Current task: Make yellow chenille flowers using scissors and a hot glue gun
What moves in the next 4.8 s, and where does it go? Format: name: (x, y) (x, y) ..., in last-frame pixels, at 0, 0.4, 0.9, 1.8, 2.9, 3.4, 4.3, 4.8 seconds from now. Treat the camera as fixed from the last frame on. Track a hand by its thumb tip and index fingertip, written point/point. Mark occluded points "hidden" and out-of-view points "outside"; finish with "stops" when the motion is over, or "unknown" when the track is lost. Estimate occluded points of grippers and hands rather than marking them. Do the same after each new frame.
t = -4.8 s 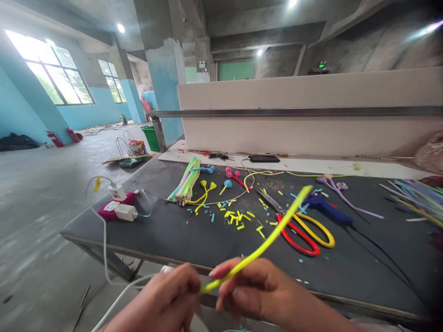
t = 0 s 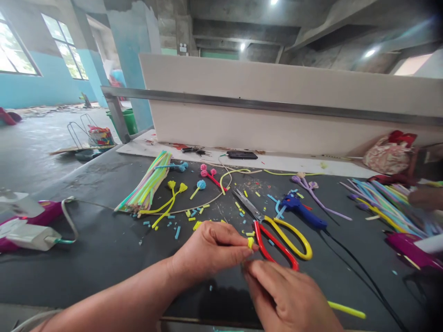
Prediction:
yellow chenille stem: (251, 243) (257, 269) (258, 274) (258, 266) (256, 261) (251, 272) (246, 267) (251, 264)
left hand: (253, 252)/(257, 252) (255, 271)/(260, 283) (262, 282)/(258, 291) (259, 272)/(258, 282) (249, 271)/(250, 278) (242, 274)/(245, 281) (237, 269)/(237, 257) (248, 266)/(253, 262)
right hand: (257, 271)/(254, 289) (273, 270)/(266, 280) (265, 261)/(264, 283) (265, 257)/(264, 271) (259, 265)/(254, 263) (253, 267)/(252, 278) (262, 268)/(243, 266) (263, 272)/(253, 280)

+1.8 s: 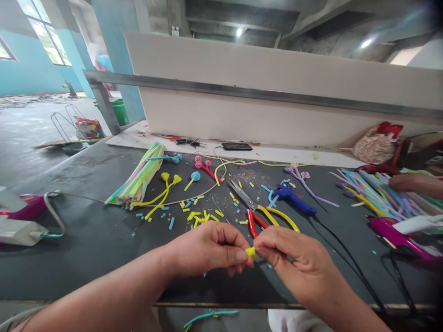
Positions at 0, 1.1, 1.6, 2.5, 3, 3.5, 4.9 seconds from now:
yellow chenille stem: (251, 252) (249, 247) (244, 258) (239, 253) (244, 250) (244, 250) (324, 271)
left hand: (252, 257)/(250, 266) (242, 256)/(243, 263) (235, 260)/(238, 265) (231, 255)/(230, 244) (241, 252)/(246, 248) (238, 249)/(240, 256) (239, 255)/(242, 257)
right hand: (258, 243)/(256, 256) (252, 251)/(247, 249) (246, 253)/(245, 263) (254, 253)/(236, 252) (255, 257)/(246, 265) (262, 252)/(248, 261) (254, 254)/(256, 271)

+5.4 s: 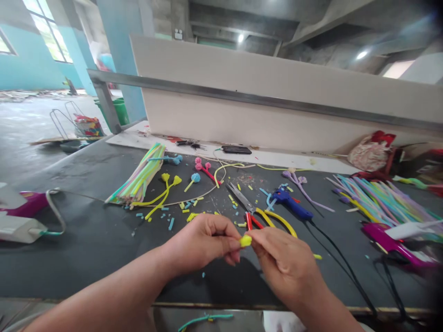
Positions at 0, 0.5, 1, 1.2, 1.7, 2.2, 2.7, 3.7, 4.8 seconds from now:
yellow chenille stem: (246, 241) (308, 256) (243, 241) (239, 242) (244, 282) (245, 262) (242, 243) (252, 242) (249, 269)
left hand: (245, 244)/(239, 250) (228, 257)/(228, 266) (237, 242)/(230, 251) (231, 242)/(230, 251) (239, 286)/(230, 286) (247, 268)/(237, 268) (247, 260)/(232, 258) (244, 256)/(240, 265) (244, 242)/(249, 247)
right hand: (253, 241)/(245, 243) (248, 263)/(248, 278) (247, 256)/(238, 263) (245, 265)/(238, 275) (249, 271)/(254, 286) (245, 249)/(249, 267) (254, 258)/(247, 258) (258, 255)/(252, 256) (244, 240)/(241, 245)

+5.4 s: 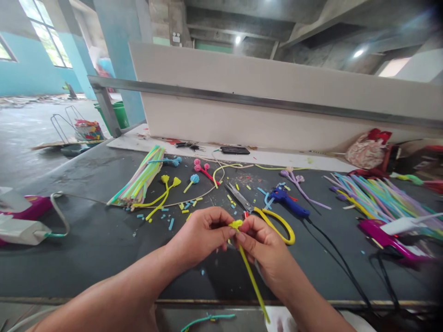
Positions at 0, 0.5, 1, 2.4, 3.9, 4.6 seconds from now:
yellow chenille stem: (242, 252) (243, 259) (244, 267) (233, 230) (231, 224) (238, 239)
left hand: (238, 231)/(234, 231) (241, 225)/(236, 226) (238, 224)/(230, 230) (242, 234)/(230, 239) (238, 226)/(230, 232) (242, 238)/(238, 245)
right hand: (236, 232)/(242, 237) (233, 234)/(229, 244) (229, 236)/(235, 251) (248, 232)/(239, 227) (236, 234)/(238, 238) (251, 221)/(244, 231)

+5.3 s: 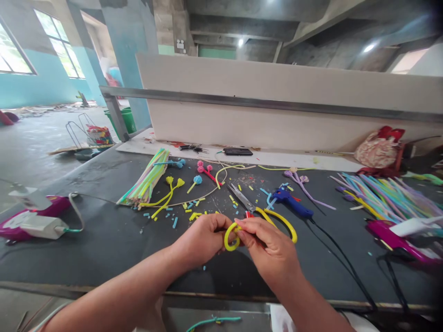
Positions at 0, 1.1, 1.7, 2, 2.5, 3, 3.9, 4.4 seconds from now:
yellow chenille stem: (231, 236) (237, 254) (218, 267) (213, 241) (226, 244) (226, 246) (207, 259) hidden
left hand: (235, 236)/(231, 243) (230, 300)/(232, 302) (226, 248)/(222, 256) (219, 252)/(211, 255) (220, 265)/(213, 277) (212, 259)/(210, 271) (198, 262)/(200, 250) (207, 275)/(210, 286)
right hand: (241, 233)/(235, 229) (237, 227)/(240, 235) (226, 235)/(224, 240) (221, 244)/(218, 249) (234, 242)/(233, 253) (224, 253)/(229, 253) (214, 260)/(223, 284) (217, 273)/(230, 295)

